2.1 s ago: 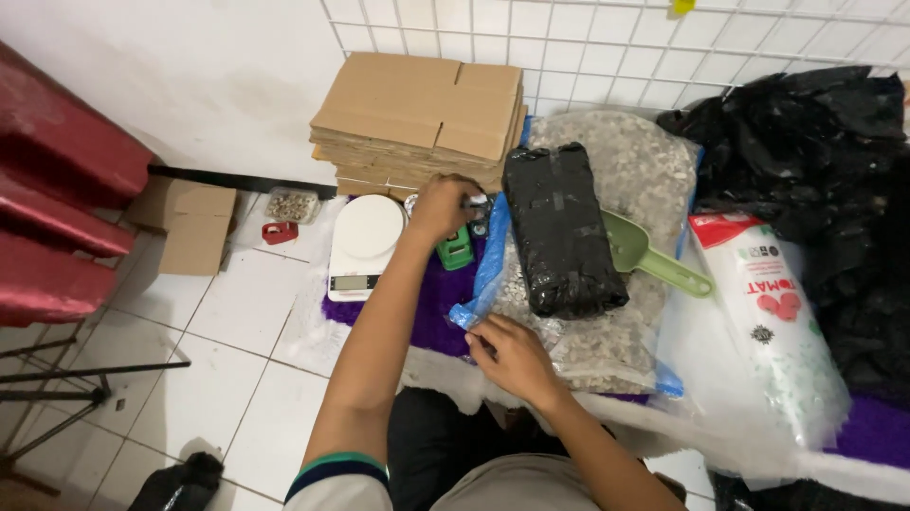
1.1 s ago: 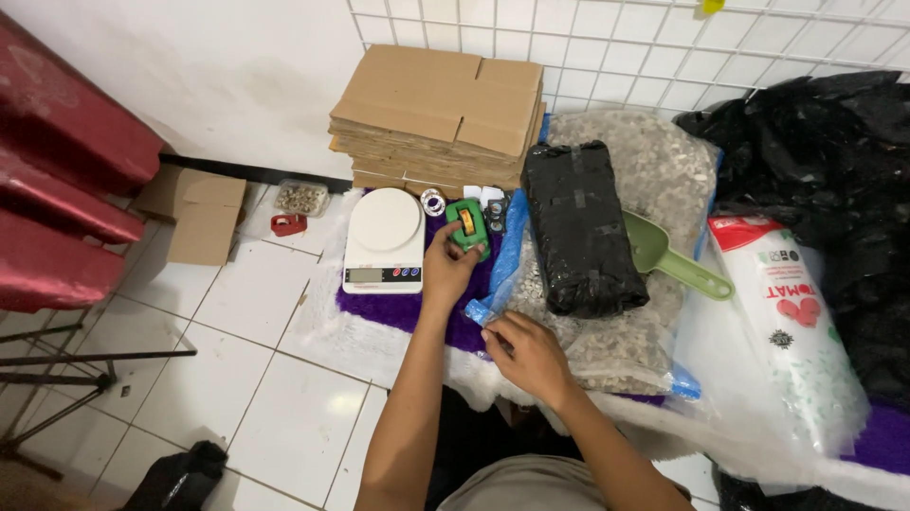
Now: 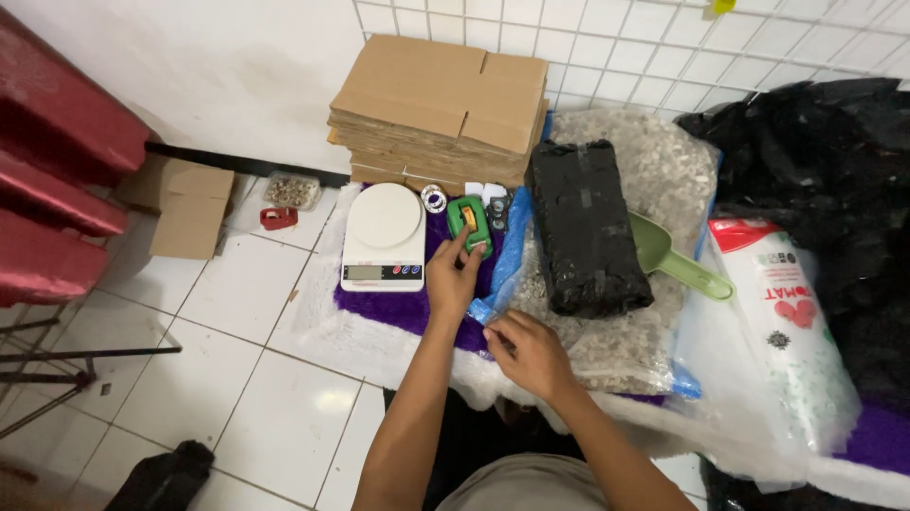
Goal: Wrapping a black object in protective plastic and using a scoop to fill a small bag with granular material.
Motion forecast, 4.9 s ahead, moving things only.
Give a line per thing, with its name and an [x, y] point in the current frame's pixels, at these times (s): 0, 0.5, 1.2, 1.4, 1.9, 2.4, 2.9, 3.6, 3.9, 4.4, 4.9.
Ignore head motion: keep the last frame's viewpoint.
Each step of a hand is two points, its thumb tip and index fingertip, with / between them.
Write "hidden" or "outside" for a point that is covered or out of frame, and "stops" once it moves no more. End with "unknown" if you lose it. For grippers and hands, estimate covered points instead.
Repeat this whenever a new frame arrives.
black plastic-wrapped package: [587, 229] [587, 229] [598, 210] [625, 198] [751, 210] outside outside outside outside outside outside
left hand: [481, 247]/[467, 228] [456, 240]/[457, 229] [626, 286]/[563, 238] [635, 303]/[571, 237] [676, 336]/[687, 274] outside outside outside outside outside outside
right hand: [488, 334]/[489, 336] [486, 347]/[484, 339] [629, 282]/[658, 259] [651, 290]/[672, 261] [818, 312]/[790, 290] outside outside outside outside outside outside

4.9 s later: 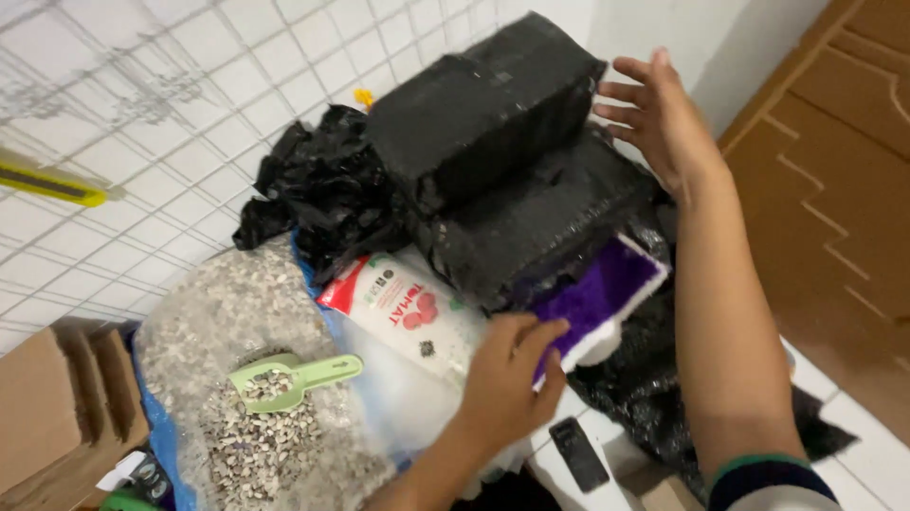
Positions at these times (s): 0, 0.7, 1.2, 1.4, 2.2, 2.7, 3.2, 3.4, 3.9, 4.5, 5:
black bubble wrap strip: hidden [711, 363] [745, 339] [767, 350] outside [416, 444] [409, 438] [388, 446] [290, 501] [282, 484] [306, 434]
large crumpled black bubble wrap: [647, 390] [647, 390] [647, 390] [647, 390] [647, 390] [647, 390] [647, 390] [647, 390] [690, 397] [587, 446] [587, 446]
left hand: [554, 353]/[559, 323] [593, 418]/[593, 408] [619, 440]/[621, 415] [671, 459]/[640, 365] outside [258, 468]/[275, 432] [199, 469]/[263, 462] outside/[193, 487] outside/[88, 474] outside outside
right hand: [663, 59]/[612, 64] [675, 381]/[719, 371] [739, 360]/[748, 351] [726, 381]/[725, 380] outside [577, 447]/[590, 374] [545, 443]/[542, 395] [583, 431]/[573, 393] [784, 306]/[844, 284] [437, 359]/[455, 347] [462, 333]/[474, 332]

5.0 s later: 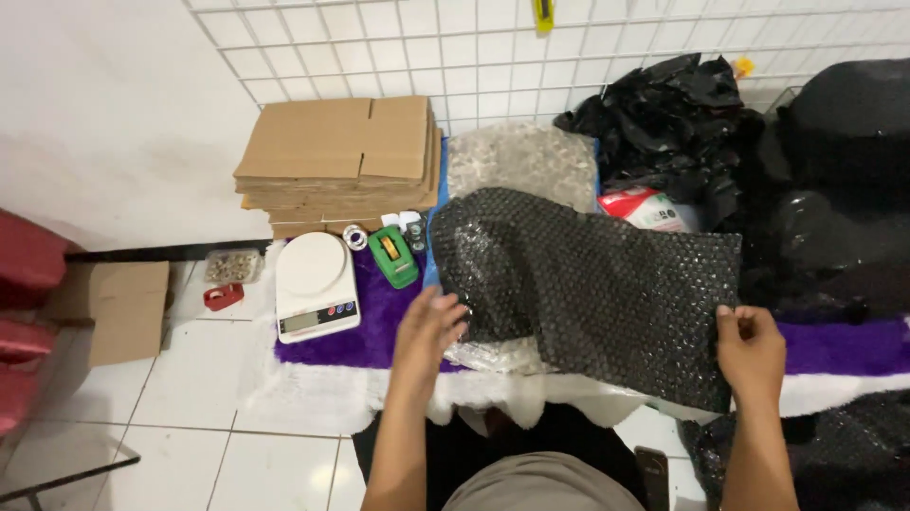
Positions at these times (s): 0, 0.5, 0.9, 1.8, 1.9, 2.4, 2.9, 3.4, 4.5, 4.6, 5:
black bubble wrap strip: [586, 295] [591, 294] [596, 288] [585, 285] [584, 285] [573, 286] [585, 293] [584, 289] [572, 272] [571, 278] [578, 291]
left hand: [447, 301]/[435, 285] [451, 295]/[443, 289] [479, 327]/[450, 300] [419, 301]/[426, 305] [412, 303]/[420, 306] [391, 316]/[390, 321] [423, 315]/[428, 287] [409, 290]/[415, 292] [387, 262]/[387, 263] [378, 274]/[384, 275] [406, 303]/[382, 307]
right hand: [726, 311]/[729, 318] [735, 296]/[744, 300] [737, 290]/[747, 295] [731, 297]/[741, 298] [730, 296]/[740, 299] [716, 295]/[723, 301] [723, 299]/[734, 305] [717, 304]/[728, 309] [721, 298]/[732, 303] stops

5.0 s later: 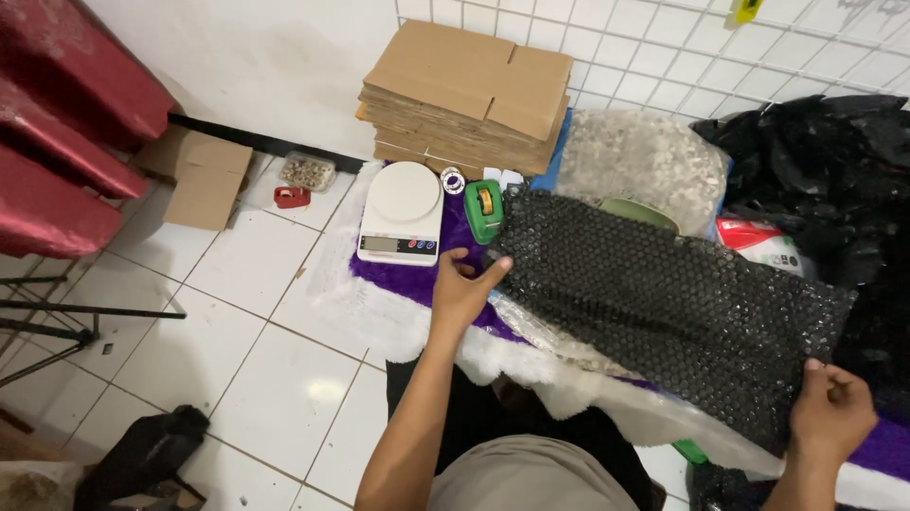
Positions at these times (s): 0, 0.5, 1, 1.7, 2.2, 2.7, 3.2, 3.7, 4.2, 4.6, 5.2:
black bubble wrap strip: [668, 305] [660, 305] [655, 309] [662, 316] [667, 320] [658, 328] [658, 323] [646, 330] [644, 324] [645, 321] [638, 320]
left hand: [504, 260]/[470, 256] [507, 274]/[483, 295] [469, 281]/[460, 303] [513, 240]/[504, 198] [493, 237]/[503, 236] [498, 228]/[489, 218] [473, 227]/[481, 241] [499, 221]/[480, 230] [543, 189]/[520, 197] [541, 204]/[540, 194] [514, 176]/[504, 165]
right hand: [818, 362]/[823, 369] [812, 362]/[819, 371] [812, 365]/[821, 373] [811, 366]/[821, 376] [812, 368]/[818, 378] [815, 375]/[823, 385] [818, 374]/[827, 384] [825, 377]/[861, 367] [566, 219]/[571, 200] [564, 219]/[566, 217] [560, 218]/[565, 216]

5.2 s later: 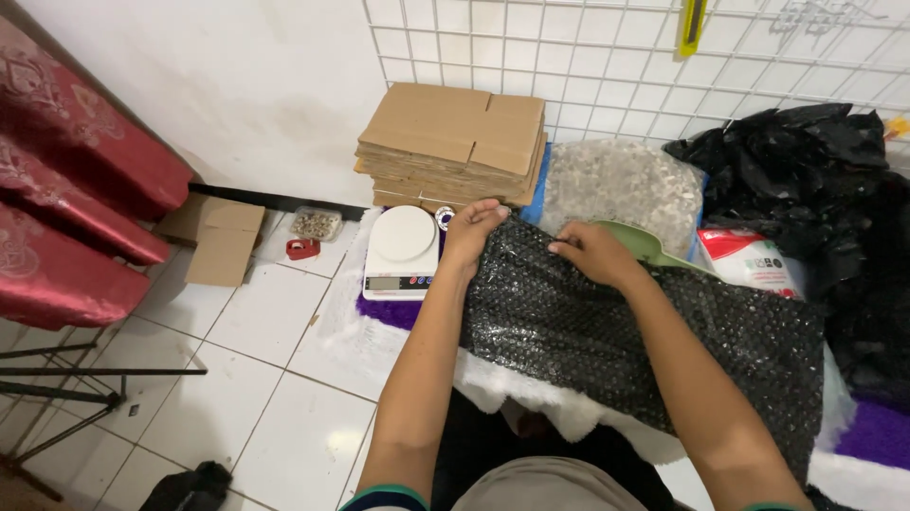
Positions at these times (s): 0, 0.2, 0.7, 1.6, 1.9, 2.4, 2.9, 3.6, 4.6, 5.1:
black bubble wrap strip: [640, 338] [641, 343] [646, 329] [672, 332] [708, 321] [812, 485] hidden hidden hidden hidden
left hand: [506, 213]/[497, 203] [492, 218]/[484, 209] [527, 330]/[523, 316] [581, 289]/[580, 281] [797, 365]/[797, 357] [707, 399]/[713, 398] [630, 327]/[637, 323] [649, 308]/[645, 327] [648, 334]/[645, 309] [717, 355]/[709, 333]
right hand: [552, 247]/[558, 245] [562, 246]/[564, 242] [538, 233]/[538, 227] [783, 351]/[808, 346] [844, 337]/[779, 325] outside/[893, 488] outside [668, 356]/[663, 384] [685, 343]/[695, 336] [744, 316]/[738, 325]

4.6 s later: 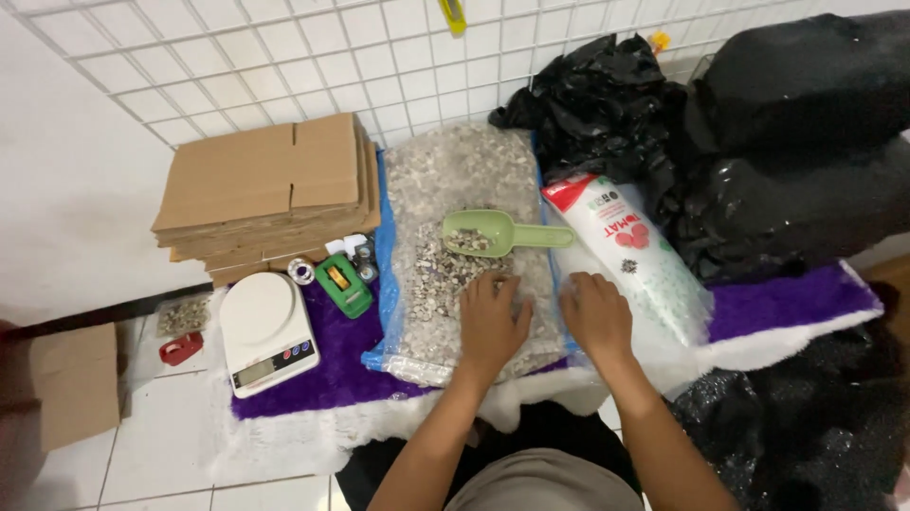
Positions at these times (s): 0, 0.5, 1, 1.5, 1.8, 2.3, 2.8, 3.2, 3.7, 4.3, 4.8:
small clear plastic bag: [604, 291] [602, 305] [610, 274] [463, 255] [447, 264] [442, 275] [440, 279] [455, 293] [461, 304] [457, 308] [455, 314]
left hand: [529, 303]/[517, 281] [588, 299]/[577, 281] [583, 272]/[583, 271] [454, 255]/[455, 253] [484, 301]/[456, 276] [480, 330]/[456, 295] [439, 300]/[444, 295] [449, 285]/[457, 290] [438, 305]/[438, 279] [428, 295]/[434, 304] [446, 309]/[439, 315]
right hand: [565, 294]/[573, 283] [599, 252]/[600, 260] [649, 200]/[643, 211] [522, 322]/[507, 309] [483, 293]/[487, 288] [483, 292]/[493, 290] [493, 276]/[504, 277] [468, 294]/[483, 315] [477, 297]/[475, 301] [475, 288]/[469, 302] [467, 337]/[464, 315]

